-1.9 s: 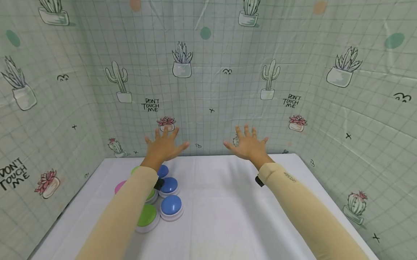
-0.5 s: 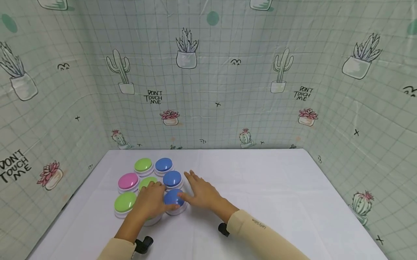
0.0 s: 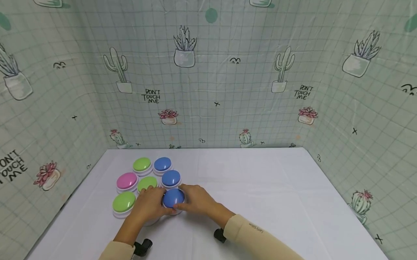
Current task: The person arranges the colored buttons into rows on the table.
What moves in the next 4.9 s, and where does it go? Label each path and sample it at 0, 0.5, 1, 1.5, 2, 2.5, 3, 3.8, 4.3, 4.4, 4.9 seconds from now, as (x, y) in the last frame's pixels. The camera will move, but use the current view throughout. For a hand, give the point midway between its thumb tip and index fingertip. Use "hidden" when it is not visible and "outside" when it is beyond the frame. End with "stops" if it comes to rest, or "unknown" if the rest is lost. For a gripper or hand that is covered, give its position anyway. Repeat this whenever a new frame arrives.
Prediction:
blue round button: (173, 199) (173, 200) (173, 200) (175, 200) (181, 197) (190, 194) (199, 189) (209, 176) (212, 169) (212, 168) (213, 165)
left hand: (174, 202) (174, 201) (172, 201) (174, 201) (179, 200) (189, 196) (197, 190) (207, 175) (211, 168) (211, 167) (211, 164)
right hand: (178, 196) (180, 198) (180, 198) (181, 198) (187, 196) (196, 192) (204, 188) (214, 175) (217, 169) (218, 168) (218, 165)

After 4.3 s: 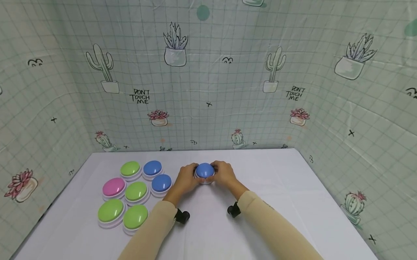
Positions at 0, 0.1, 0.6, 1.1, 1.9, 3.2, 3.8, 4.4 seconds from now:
left hand: (203, 171) (203, 170) (204, 167) (203, 167) (202, 168) (198, 182) (182, 210) (133, 219)
right hand: (210, 172) (211, 171) (211, 167) (211, 168) (211, 168) (211, 173) (191, 191) (152, 215)

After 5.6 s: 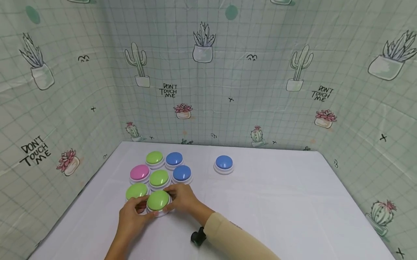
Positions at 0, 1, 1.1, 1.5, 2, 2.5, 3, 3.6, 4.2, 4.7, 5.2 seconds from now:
green round button: (158, 201) (171, 200) (175, 199) (194, 194) (216, 187) (234, 181) (243, 174) (246, 169) stops
left hand: (156, 204) (169, 201) (173, 201) (191, 195) (211, 190) (229, 184) (240, 177) (245, 171) stops
right hand: (166, 200) (179, 198) (182, 198) (200, 193) (221, 186) (239, 181) (249, 175) (252, 169) stops

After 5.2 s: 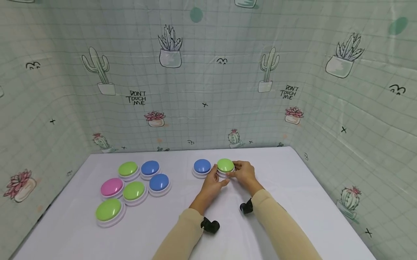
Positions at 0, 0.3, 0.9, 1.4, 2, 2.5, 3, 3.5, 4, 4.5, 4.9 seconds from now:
blue round button: (159, 184) (159, 184) (159, 184) (159, 184) (159, 184) (158, 182) (162, 184) (164, 188) (170, 190) (190, 187) (212, 185)
left hand: (223, 171) (223, 171) (223, 173) (214, 182) (165, 172) (157, 173) (162, 182) (165, 186) (169, 189) (187, 187) (207, 185)
right hand: (231, 167) (232, 167) (232, 168) (232, 163) (186, 167) (166, 178) (168, 182) (171, 185) (178, 188) (195, 186) (217, 183)

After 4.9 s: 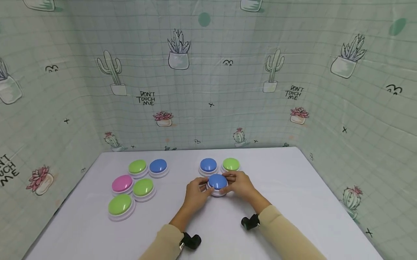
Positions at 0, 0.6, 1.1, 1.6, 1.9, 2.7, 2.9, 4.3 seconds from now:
blue round button: (218, 183) (247, 178) (253, 168) (254, 165) (253, 165) (253, 169) (253, 169) hidden
left hand: (213, 183) (240, 181) (250, 171) (250, 170) (250, 171) (248, 177) (248, 179) (209, 185)
right hand: (222, 182) (251, 177) (258, 168) (257, 166) (258, 166) (259, 170) (259, 170) (242, 156)

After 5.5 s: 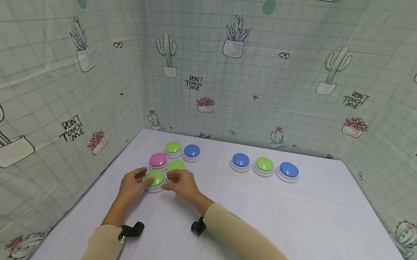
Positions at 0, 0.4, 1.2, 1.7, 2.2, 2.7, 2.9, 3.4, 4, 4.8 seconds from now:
green round button: (154, 180) (155, 180) (157, 182) (166, 186) (188, 187) (206, 183) (214, 182) (235, 183) (261, 182) (298, 189)
left hand: (153, 172) (155, 179) (155, 182) (164, 186) (185, 187) (204, 183) (213, 182) (234, 183) (260, 183) (293, 188)
right hand: (167, 179) (162, 179) (165, 180) (174, 184) (194, 185) (214, 182) (222, 181) (243, 182) (269, 182) (306, 189)

